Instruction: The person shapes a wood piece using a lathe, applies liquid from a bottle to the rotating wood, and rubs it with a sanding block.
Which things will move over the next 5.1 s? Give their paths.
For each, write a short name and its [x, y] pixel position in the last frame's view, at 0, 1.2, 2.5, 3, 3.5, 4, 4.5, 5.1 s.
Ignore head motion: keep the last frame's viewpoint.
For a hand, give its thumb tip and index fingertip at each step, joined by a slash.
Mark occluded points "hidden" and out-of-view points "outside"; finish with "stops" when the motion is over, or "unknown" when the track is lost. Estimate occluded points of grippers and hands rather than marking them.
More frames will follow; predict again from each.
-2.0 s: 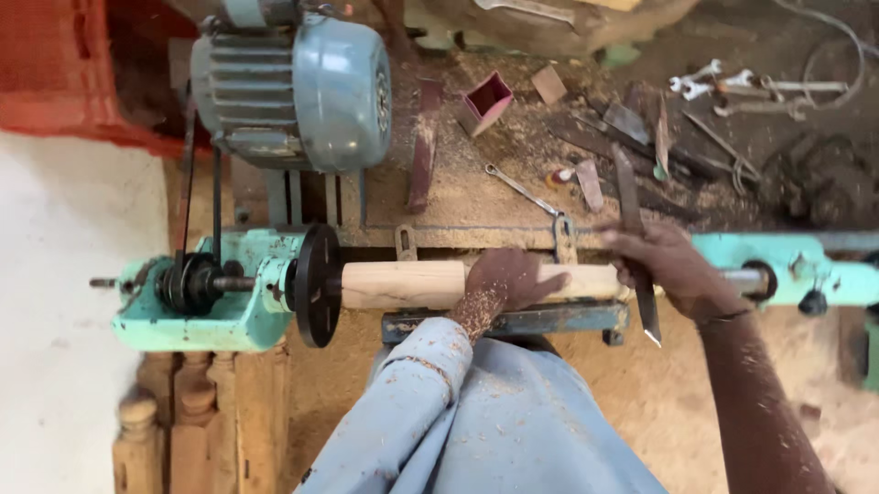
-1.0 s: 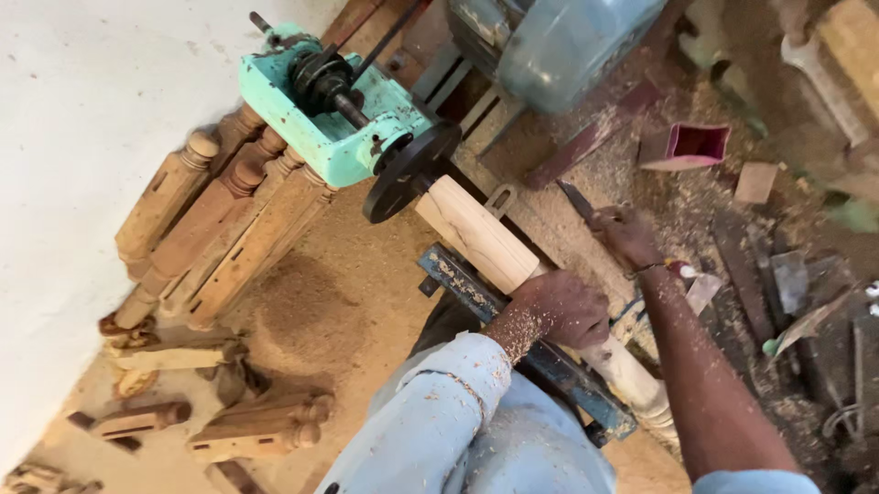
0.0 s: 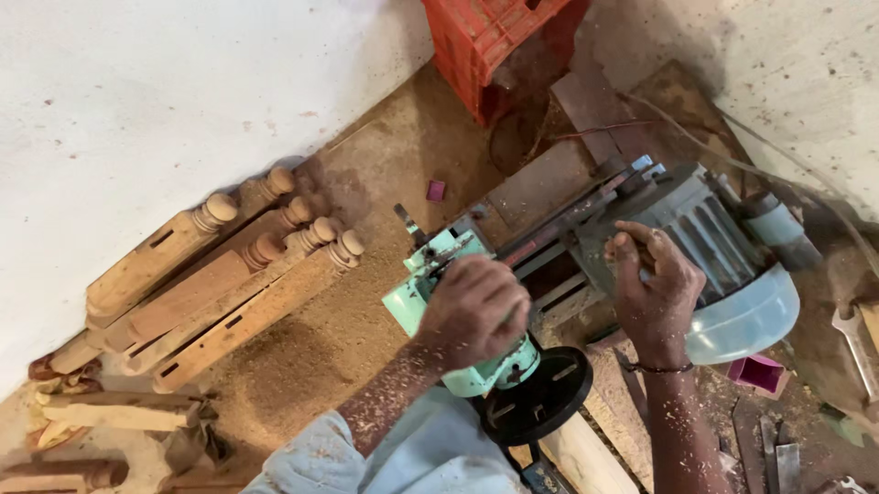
small pink square lid: [437, 191] [437, 191] [439, 169] [340, 231] outside outside outside outside
pale turned wooden spindle: [591, 464] [591, 464] [591, 464] [591, 464] [591, 464] [591, 464] outside outside
left hand: [524, 307]/[515, 304] [497, 200]/[495, 188] [394, 248]/[396, 237] [337, 255]/[334, 233] [326, 401]/[364, 373] outside outside outside
right hand: [624, 236]/[622, 228] [350, 105]/[355, 98] [434, 197]/[445, 187] [339, 285]/[362, 258] outside/[360, 477] outside outside outside

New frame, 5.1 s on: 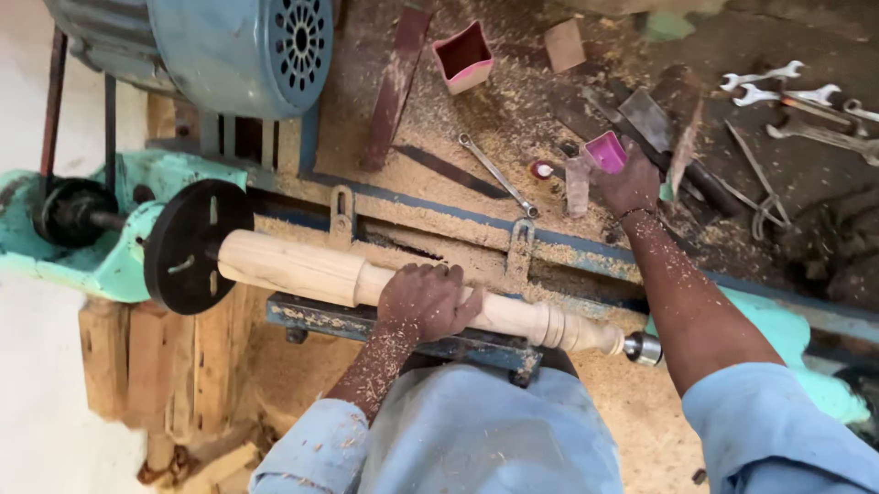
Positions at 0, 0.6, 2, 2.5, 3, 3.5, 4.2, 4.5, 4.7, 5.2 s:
small pink square lid: [606, 154] [583, 140] stops
red and yellow glue bottle with white nozzle: [543, 172] [543, 172] [616, 308] [577, 336] [574, 341] [573, 343] [540, 344] [546, 349] [542, 334] [489, 324]
pale turned wooden spindle: [423, 294] [427, 304] [417, 315] [421, 289] [416, 291] [422, 281] [423, 284] [411, 294] [393, 304] [391, 297]
left hand: [477, 290]/[446, 285] [473, 300]/[453, 298] [385, 302]/[359, 271] [407, 254]/[385, 249] [426, 276]/[394, 274] [424, 261]/[403, 253] [420, 251]/[390, 257] [405, 279]/[379, 280] [366, 289]/[339, 257] [358, 274]/[337, 264]
right hand: [587, 166]/[629, 142] [561, 199]/[564, 161] [609, 303]/[631, 282] [568, 323]/[600, 300] [572, 335]/[604, 314] [559, 330]/[593, 303] [522, 335]/[548, 313] [523, 343]/[546, 324] [528, 326]/[553, 312] [480, 327]/[503, 310]

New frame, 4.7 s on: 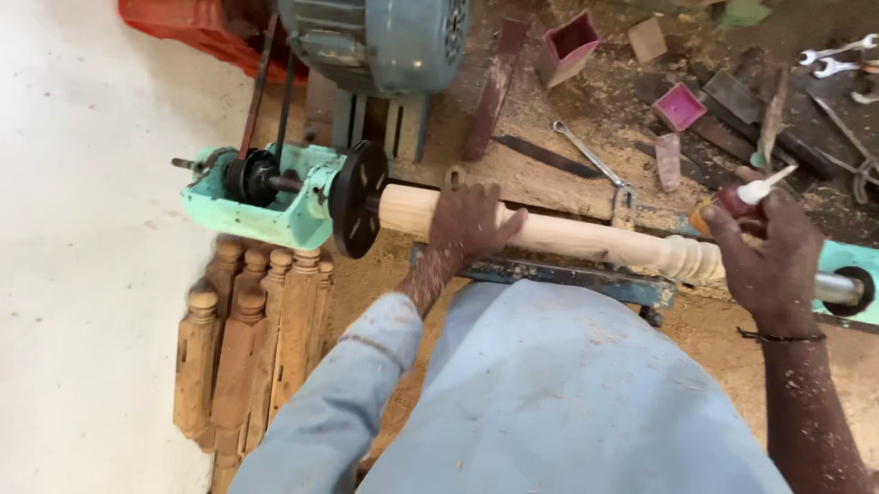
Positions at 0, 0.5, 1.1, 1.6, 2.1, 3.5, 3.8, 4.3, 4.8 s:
red and yellow glue bottle with white nozzle: [731, 204] [690, 188] [619, 159] [561, 109] [555, 114] stops
pale turned wooden spindle: [549, 235] [544, 232] [565, 236] [539, 188] [538, 203] [534, 214] [593, 229] [571, 219] [573, 223]
left hand: [527, 219]/[496, 198] [516, 209]/[487, 212] [517, 200]/[507, 203] [377, 165]/[379, 173] [364, 172]/[384, 182] [373, 172]/[387, 184] [392, 173]/[376, 153] [574, 244]/[552, 195] [585, 245]/[547, 216]
right hand: [708, 209]/[732, 192] [671, 204]/[694, 182] [605, 168]/[623, 144] [551, 115]/[558, 99] [555, 138]/[556, 134] [442, 229]/[443, 189] [453, 229]/[458, 175] [651, 151]/[652, 144] [569, 147]/[582, 125]

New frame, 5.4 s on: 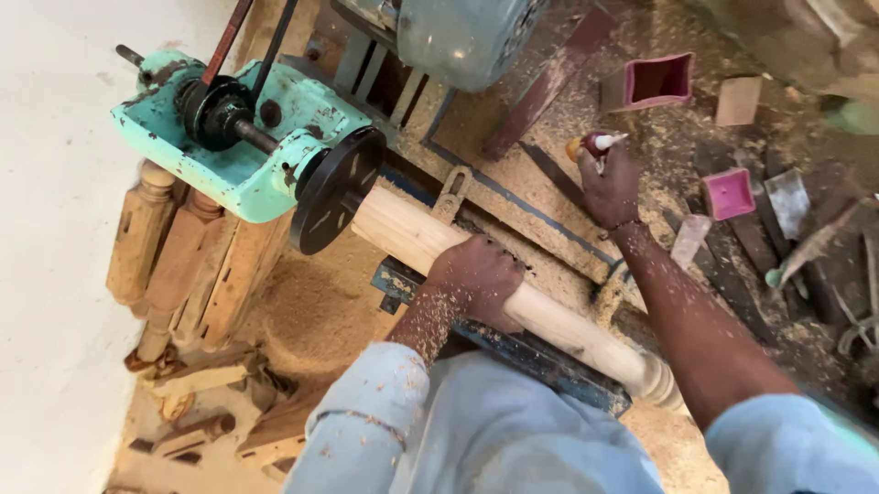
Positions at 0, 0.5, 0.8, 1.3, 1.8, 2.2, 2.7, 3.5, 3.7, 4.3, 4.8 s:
red and yellow glue bottle with white nozzle: [591, 145] [678, 357] [620, 435] [589, 422] [584, 418] [587, 423] [590, 426] [663, 423] [738, 329] [694, 164] [690, 181]
pale turned wooden spindle: [522, 299] [521, 317] [526, 340] [535, 344] [536, 345] [533, 343] [533, 344] [538, 324] [527, 320] [556, 334] [553, 337]
left hand: [514, 336]/[497, 278] [511, 333]/[496, 268] [506, 349]/[486, 282] [511, 348]/[501, 276] [512, 348]/[496, 279] [513, 346]/[499, 277] [513, 348]/[496, 280] [526, 333]/[509, 273] [520, 336]/[506, 272] [529, 357]/[512, 295] [526, 360]/[513, 299]
right hand: [584, 151]/[598, 141] [679, 354]/[715, 318] [630, 440]/[632, 412] [582, 418]/[592, 406] [574, 412]/[589, 402] [573, 413]/[598, 408] [573, 416]/[603, 414] [649, 442]/[689, 400] [723, 345]/[750, 312] [677, 168]/[700, 147] [702, 197]/[718, 169]

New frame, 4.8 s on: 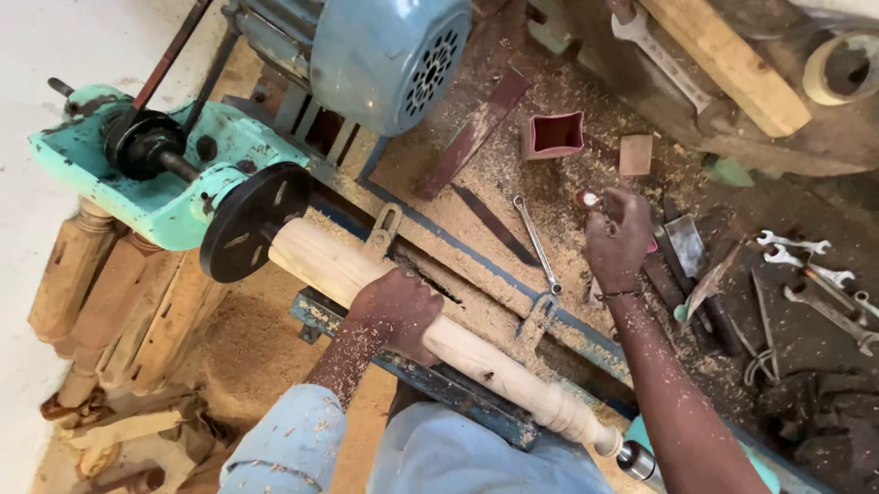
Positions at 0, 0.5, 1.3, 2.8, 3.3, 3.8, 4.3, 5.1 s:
red and yellow glue bottle with white nozzle: [588, 200] [576, 204] [551, 213] stops
tall pink square container: [552, 137] [546, 126] [459, 298] [473, 356] [481, 283] [464, 273] stops
pale turned wooden spindle: [446, 340] [450, 325] [430, 317] stops
left hand: [428, 365]/[421, 307] [439, 350]/[429, 302] [440, 232]/[477, 224] [478, 269]/[491, 270] [451, 215]/[476, 227] [430, 209]/[453, 213] stops
right hand: [599, 215]/[610, 190] [552, 147]/[552, 152] [445, 350]/[465, 337] [421, 445]/[496, 356] [494, 489]/[496, 407] [476, 408]/[479, 372] [479, 400]/[477, 367] [488, 389]/[493, 368]

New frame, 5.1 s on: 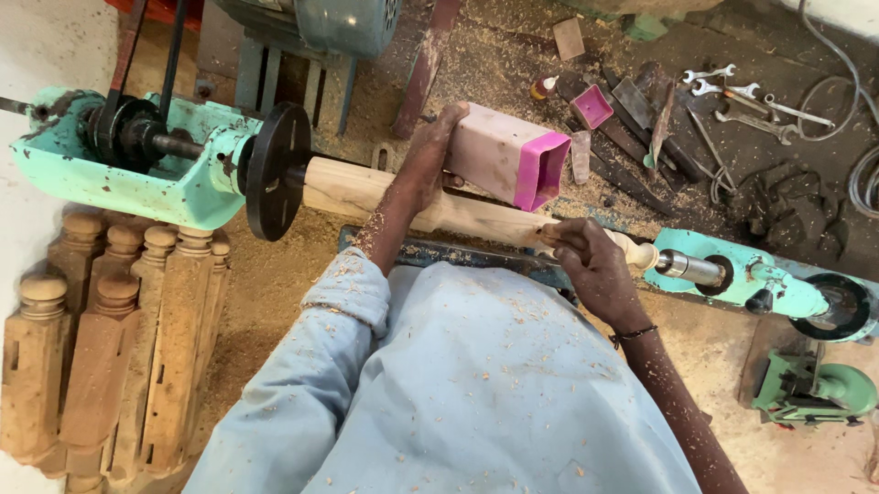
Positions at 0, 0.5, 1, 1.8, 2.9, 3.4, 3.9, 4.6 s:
right hand: [561, 251]/[557, 233] [555, 238]/[555, 214] [552, 242]/[559, 212] [539, 236]/[540, 218] [539, 239]/[542, 220] [531, 255]/[539, 216] [537, 245]/[541, 221] [536, 237]/[540, 222]

